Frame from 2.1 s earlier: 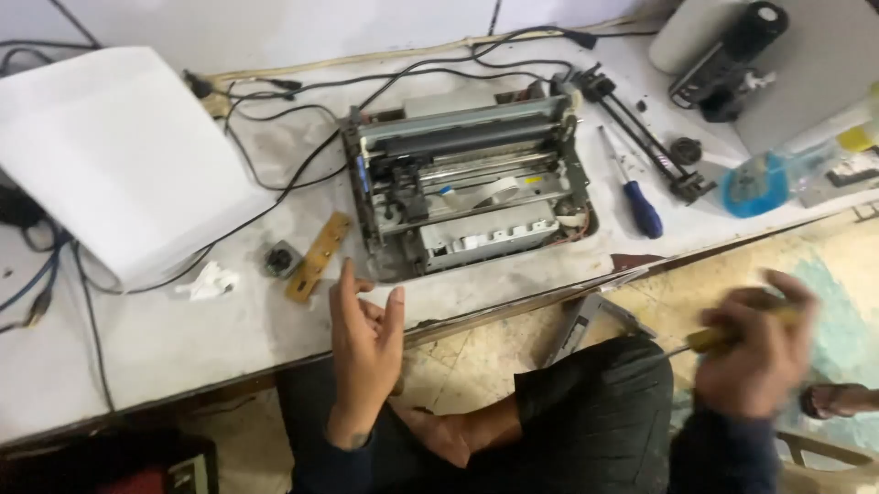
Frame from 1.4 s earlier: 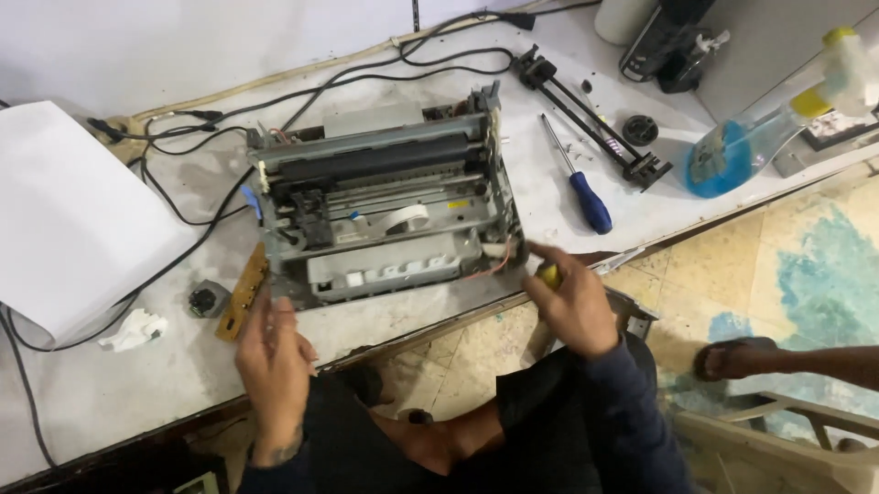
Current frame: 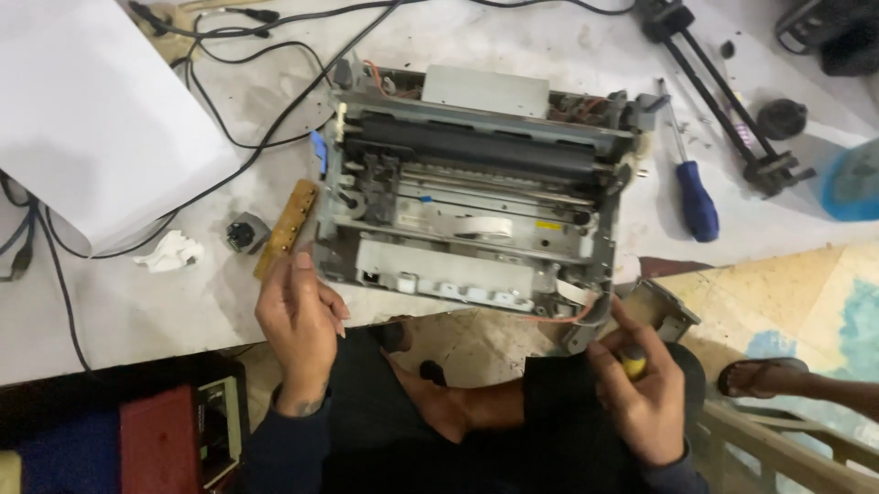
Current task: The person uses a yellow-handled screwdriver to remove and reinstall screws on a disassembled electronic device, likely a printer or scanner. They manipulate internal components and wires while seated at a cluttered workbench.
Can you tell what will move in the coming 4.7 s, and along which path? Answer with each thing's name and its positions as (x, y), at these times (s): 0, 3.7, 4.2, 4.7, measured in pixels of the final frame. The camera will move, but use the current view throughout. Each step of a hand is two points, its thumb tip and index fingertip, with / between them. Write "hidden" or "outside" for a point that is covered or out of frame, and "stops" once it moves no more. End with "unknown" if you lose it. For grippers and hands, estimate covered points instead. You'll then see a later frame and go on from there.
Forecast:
open printer chassis: (474, 199) (477, 170) stops
left hand: (303, 258)/(325, 292) (332, 266)/(340, 268) (333, 267)/(340, 268) (331, 262)/(335, 260)

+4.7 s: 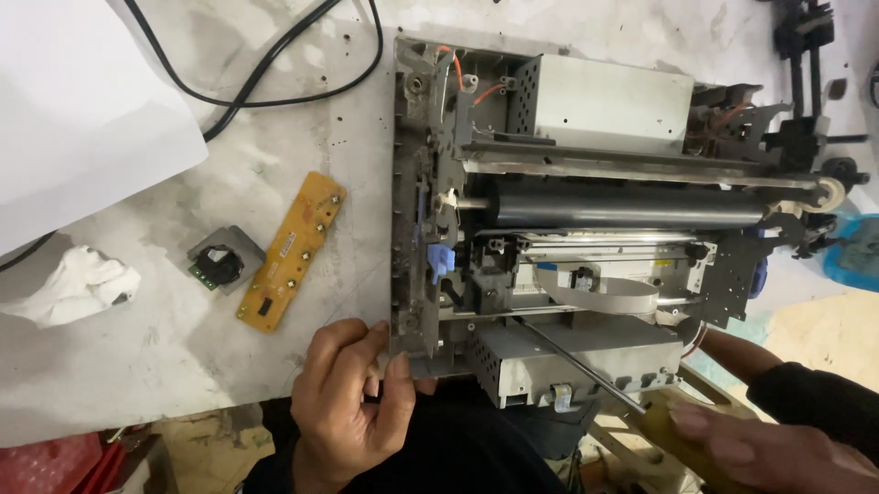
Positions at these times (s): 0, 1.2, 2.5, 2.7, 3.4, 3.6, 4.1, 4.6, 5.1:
left hand: (403, 362)/(392, 339) outside (682, 492)/(677, 458) (660, 482)/(708, 440) outside outside (707, 491)/(665, 485) outside outside

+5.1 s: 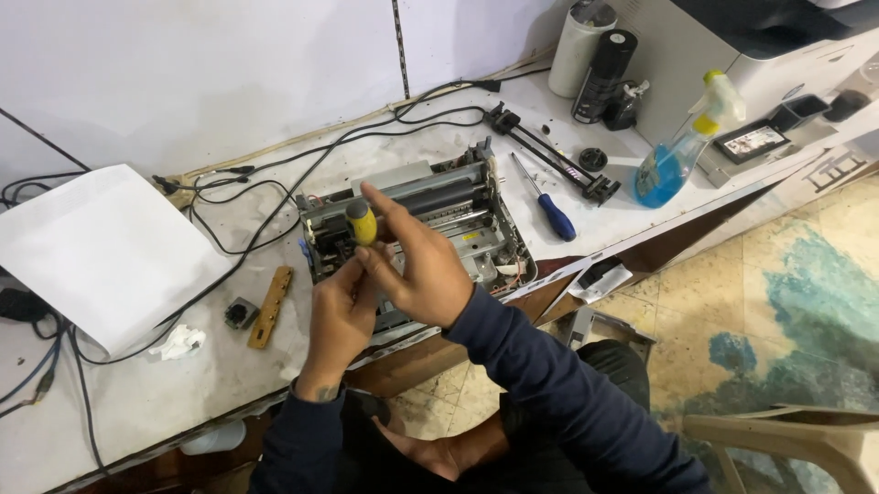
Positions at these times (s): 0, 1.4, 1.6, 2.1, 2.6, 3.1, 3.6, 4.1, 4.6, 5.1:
yellow-handled screwdriver: (363, 226) (347, 239) (337, 241) (347, 236) (346, 234) (344, 232) (353, 235) (371, 225) (386, 210) (419, 202)
left hand: (384, 263)/(393, 266) (371, 260)/(374, 281) (367, 263)/(376, 289) (367, 258)/(373, 283) (363, 259)/(374, 279) (359, 262)/(366, 288) (369, 260)/(375, 290) (366, 270)/(356, 254) (335, 272)/(332, 251) (385, 277)/(382, 269)
right hand: (360, 252)/(367, 183) (348, 259)/(347, 211) (336, 270)/(342, 201) (340, 269)/(347, 203) (339, 268)/(348, 202) (346, 263)/(346, 203) (346, 258)/(346, 212) (362, 251)/(370, 183) (374, 237)/(381, 163) (408, 224)/(432, 154)

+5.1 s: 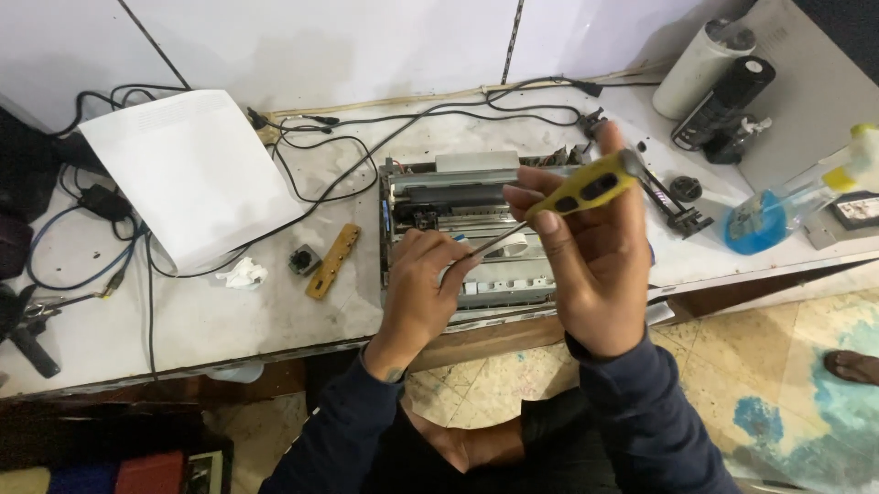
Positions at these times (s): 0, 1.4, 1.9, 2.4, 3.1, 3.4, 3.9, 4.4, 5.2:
yellow-handled screwdriver: (570, 195) (678, 340) (652, 325) (561, 205) (588, 214) (599, 221) (607, 211) (603, 228) (605, 228)
left hand: (476, 261)/(473, 252) (357, 305)/(356, 313) (363, 297)/(359, 307) (366, 271)/(365, 276) (418, 262)/(434, 254) (564, 261)/(564, 209) (571, 245)/(579, 244) (572, 248)/(572, 252) (579, 250)/(573, 251)
right hand: (551, 215)/(599, 147) (699, 315)/(650, 329) (646, 307)/(646, 332) (606, 205)/(595, 187) (575, 214)/(599, 164) (599, 205)/(598, 164) (580, 217)/(601, 163) (594, 206)/(612, 163) (592, 202)/(601, 158)

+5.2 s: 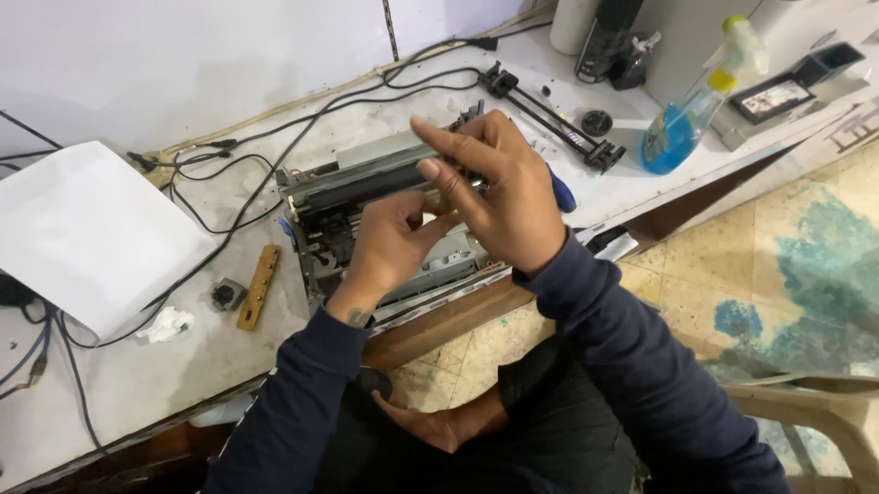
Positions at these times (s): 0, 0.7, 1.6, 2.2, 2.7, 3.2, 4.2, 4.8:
yellow-handled screwdriver: (450, 192) (433, 174) (435, 173) (442, 177) (443, 176) (459, 160) (810, 214) (843, 342)
left hand: (460, 216)/(457, 217) (445, 207)/(439, 227) (450, 218)/(455, 207) (434, 215)/(424, 233) (439, 215)/(436, 221) (419, 216)/(420, 206) (524, 179)/(510, 189) (557, 141)/(561, 154)
right hand: (429, 169)/(424, 122) (422, 188)/(431, 100) (421, 198)/(446, 112) (412, 214)/(447, 122) (412, 215)/(451, 119) (448, 189)/(468, 112) (817, 198)/(834, 189) (835, 340)/outside

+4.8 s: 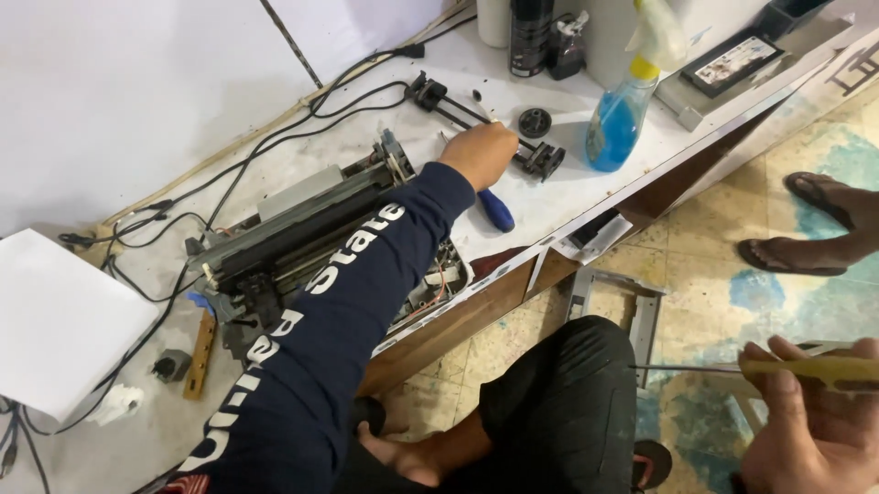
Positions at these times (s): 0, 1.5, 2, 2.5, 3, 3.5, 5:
open printer chassis: (316, 247) (334, 285) (330, 252) (349, 247) (329, 279) (317, 293) (295, 265)
yellow-handled screwdriver: (797, 368) (464, 370) (408, 418) (491, 255) (474, 389) (389, 481) (458, 244)
narrow orange circuit board: (200, 354) (200, 354) (200, 354) (200, 354) (200, 354) (200, 354) (182, 333)
left hand: (488, 148)/(497, 159) (153, 388)/(159, 343) (166, 321)/(160, 289) (331, 431)/(338, 391) (264, 426)/(286, 404) (177, 366)/(214, 344) (194, 361)/(162, 352)
right hand: (787, 367)/(856, 338) (432, 378)/(441, 364) (379, 430)/(378, 381) (472, 283)/(476, 232) (455, 409)/(449, 338) (376, 491)/(379, 412) (435, 259)/(443, 228)

